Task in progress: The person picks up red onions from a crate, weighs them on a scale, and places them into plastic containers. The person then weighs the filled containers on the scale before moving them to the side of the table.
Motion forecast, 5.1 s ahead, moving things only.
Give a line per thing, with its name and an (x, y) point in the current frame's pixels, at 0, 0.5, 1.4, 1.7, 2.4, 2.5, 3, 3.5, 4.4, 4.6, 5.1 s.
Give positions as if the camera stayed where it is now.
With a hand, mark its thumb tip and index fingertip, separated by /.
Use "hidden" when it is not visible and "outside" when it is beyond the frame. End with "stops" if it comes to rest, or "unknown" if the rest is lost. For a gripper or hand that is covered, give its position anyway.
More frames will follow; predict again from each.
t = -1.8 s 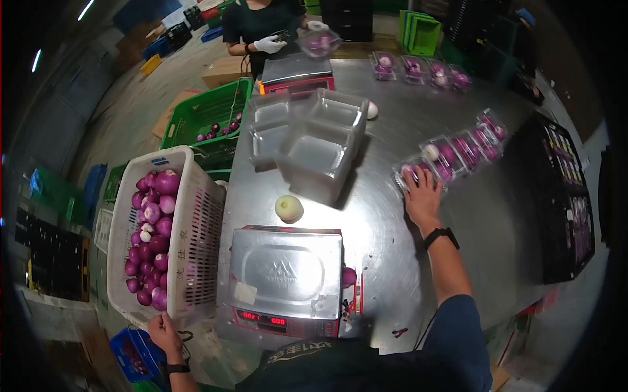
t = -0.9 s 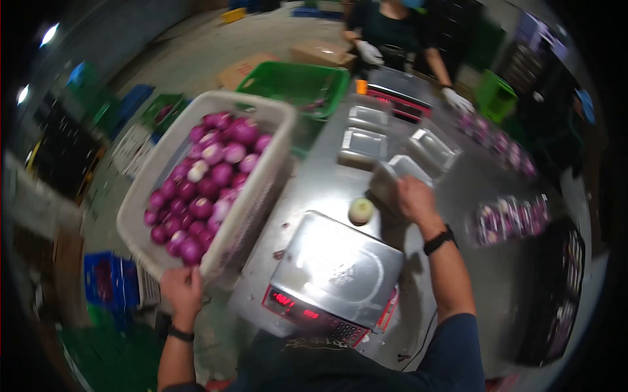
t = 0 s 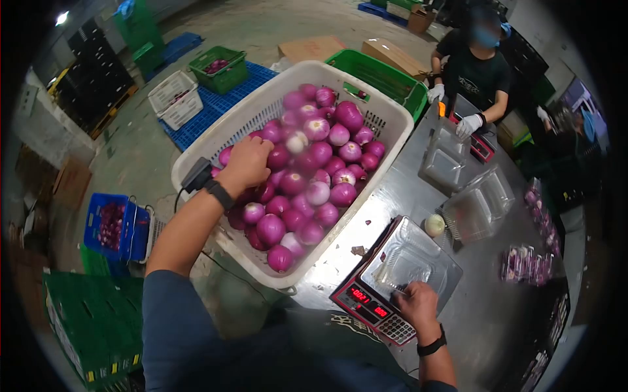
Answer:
clear plastic clamshell container: (404, 269) (401, 274) (403, 273) (403, 273) (403, 273) (403, 273) (403, 273) (403, 273) (404, 277) (411, 279) (460, 297)
dark red onion: hidden (255, 145) (422, 265) (426, 280) (441, 289) (436, 285) (414, 276) (415, 278) (415, 278) (415, 278) (463, 300)
large red onion: (271, 228) (271, 228) (271, 228) (274, 232) (299, 212) (332, 242) (393, 272) (389, 268) (389, 268) (389, 268) (448, 288)
left hand: (266, 166)/(267, 152) (275, 169)/(275, 149) (272, 177)/(271, 167) (265, 237)/(274, 219) (299, 239)/(314, 192) (343, 269)/(355, 218) (407, 293)/(421, 270) (382, 273)/(376, 258) (377, 283)/(375, 281) (392, 286)/(393, 279) (444, 304)/(443, 292)
right hand: (396, 297)/(408, 294) (384, 295)/(397, 288) (409, 257)/(419, 240) (430, 272)/(422, 261) (431, 294)/(453, 275) (426, 294)/(452, 275) (418, 294)/(435, 275) (453, 280)/(459, 275) (429, 316)/(445, 291) (428, 317)/(435, 302) (477, 313)/(472, 304)

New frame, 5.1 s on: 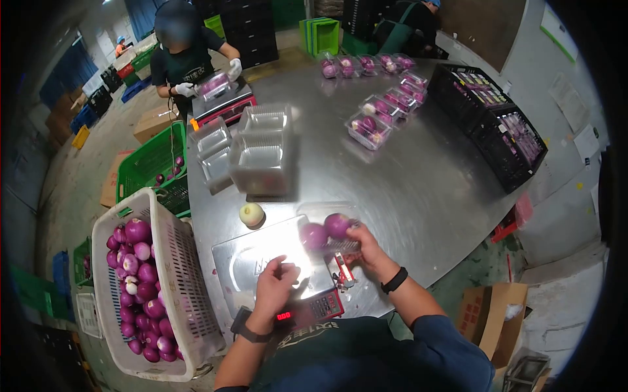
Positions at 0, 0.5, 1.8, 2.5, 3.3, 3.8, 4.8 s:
clear plastic clamshell container: (327, 231) (348, 142) (348, 150) stops
dark red onion: (338, 226) hidden hidden hidden hidden hidden (308, 168)
large red onion: (314, 236) hidden hidden hidden hidden hidden (292, 162)
clear plastic clamshell container: (261, 155) (261, 155) (255, 277) stops
red onion: hidden hidden (126, 329) (167, 301) (241, 270) (216, 300) hidden
light purple onion: hidden hidden hidden hidden (126, 263) (137, 288) (234, 273)
left hand: (295, 270)/(289, 261) (210, 330)/(202, 320) (133, 332)/(120, 324) (137, 309)/(146, 301) (131, 262)/(119, 257) (148, 300)/(130, 270) (172, 306)/(164, 290)
right hand: (349, 228)/(342, 224) (337, 153)/(346, 138) (261, 302)/(262, 293) (170, 319)/(154, 283) (232, 265)/(239, 255) (209, 292)/(209, 281) (236, 293)/(235, 260)

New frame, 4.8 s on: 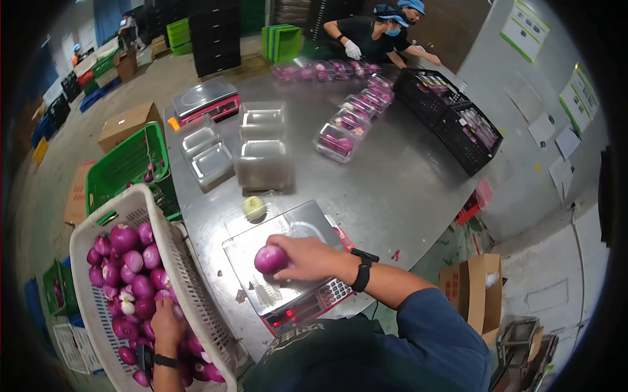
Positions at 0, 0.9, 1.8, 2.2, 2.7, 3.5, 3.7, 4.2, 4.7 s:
clear plastic clamshell container: (280, 265) (280, 265) (280, 265) (280, 265) (289, 269) (288, 268) (286, 265) (287, 269) (333, 248)
red onion: hidden hidden (298, 268) (305, 272) (308, 267) (308, 267) (308, 267) (308, 267) (352, 250)
light purple onion: (271, 259) (282, 298) (279, 290) (282, 290) (283, 292) (281, 289) (281, 289) (281, 289) (324, 248)
pale purple and white onion: (165, 299) (292, 278) (279, 266) (284, 261) (284, 261) (284, 261) (284, 261) (284, 261) (338, 233)
left hand: (183, 318)/(171, 301) (311, 294)/(275, 262) (286, 289)/(265, 272) (285, 289)/(273, 269) (278, 295)/(254, 284) (269, 309)/(268, 310) (264, 298)/(257, 298) (257, 291)/(247, 287) (320, 251)/(296, 243)
right hand: (278, 279)/(269, 244) (306, 273)/(277, 257) (296, 277)/(287, 251) (306, 285)/(299, 264) (302, 244)/(304, 226) (329, 272)/(316, 249) (326, 266)/(319, 251) (353, 247)/(350, 241) (356, 239)/(349, 232)

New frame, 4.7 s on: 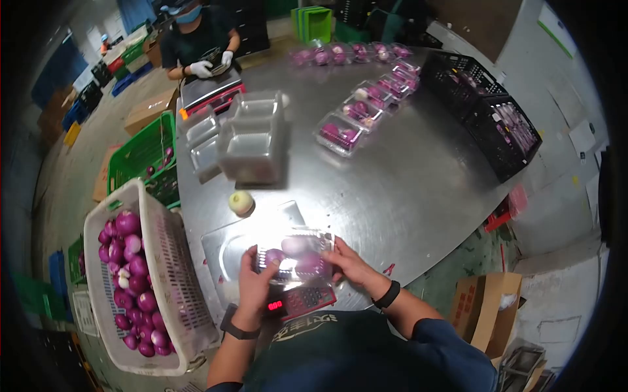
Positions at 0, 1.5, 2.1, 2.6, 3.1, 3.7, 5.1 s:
clear plastic clamshell container: (296, 259) hidden hidden (320, 111) (319, 121) stops
clear plastic clamshell container: (249, 145) (249, 145) (249, 145) (249, 145) (249, 149) (256, 243) (263, 258)
split dark red onion: hidden hidden hidden hidden hidden (104, 336) (175, 274)

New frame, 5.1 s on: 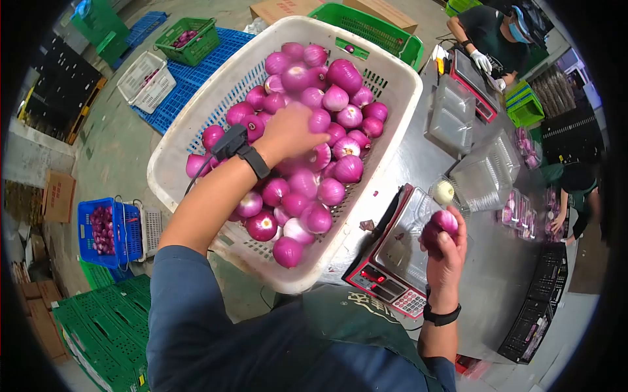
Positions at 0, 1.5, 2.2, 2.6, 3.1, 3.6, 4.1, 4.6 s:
split dark red onion: (441, 229) (465, 270) (475, 282) (481, 289) (482, 289) (479, 306) (425, 369) hidden
double-lobed red onion: hidden (325, 202) (440, 281) (441, 272) (447, 266) (458, 286) (471, 307) (460, 319)
round red onion: hidden hidden (390, 298) (399, 292) (410, 281) (414, 297) (436, 302) (424, 316)
left hand: (325, 139)/(309, 123) (331, 228)/(337, 195) (449, 309)/(451, 255) (446, 291)/(451, 252) (452, 286)/(458, 245) (460, 309)/(471, 267) (476, 318)/(478, 303) (466, 329)/(470, 310)
right hand: (441, 235)/(449, 208) (448, 277)/(479, 255) (463, 298)/(483, 265) (477, 308)/(486, 270) (475, 309)/(489, 271) (468, 321)/(485, 293) (426, 368)/(429, 365) (468, 369)/(468, 364)

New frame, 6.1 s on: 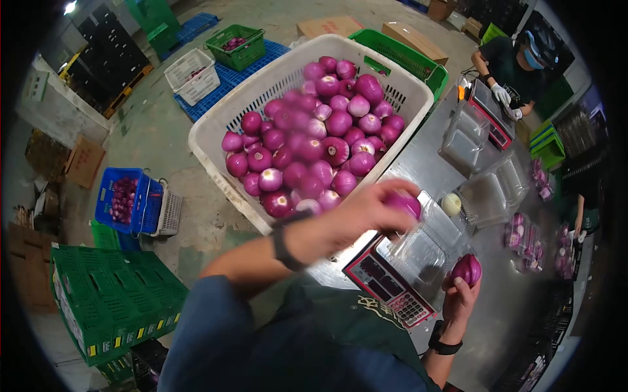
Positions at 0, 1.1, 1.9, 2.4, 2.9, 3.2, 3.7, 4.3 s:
double-lobed red onion: (466, 271) (436, 261) (440, 262) (448, 273) (445, 275) (445, 275) (440, 274) (438, 273)
round red onion: (402, 208) (411, 259) (411, 259) (411, 259) (411, 259) (411, 259) (410, 254) (415, 255)
bright purple onion: hidden (276, 146) (398, 208) (439, 244) stops
left hand: (411, 220)/(416, 199) (290, 158)/(279, 153) (427, 236)/(422, 184) (448, 260)/(448, 234) (431, 275)/(452, 235) (427, 275)/(452, 239) (421, 260)/(432, 245) (395, 264)/(392, 251)
right hand: (460, 277)/(472, 256) (437, 276)/(453, 263) (438, 276)/(457, 257) (438, 285)/(461, 265) (436, 285)/(461, 269) (436, 283)/(459, 268) (444, 279)/(462, 268) (468, 235)/(472, 224)

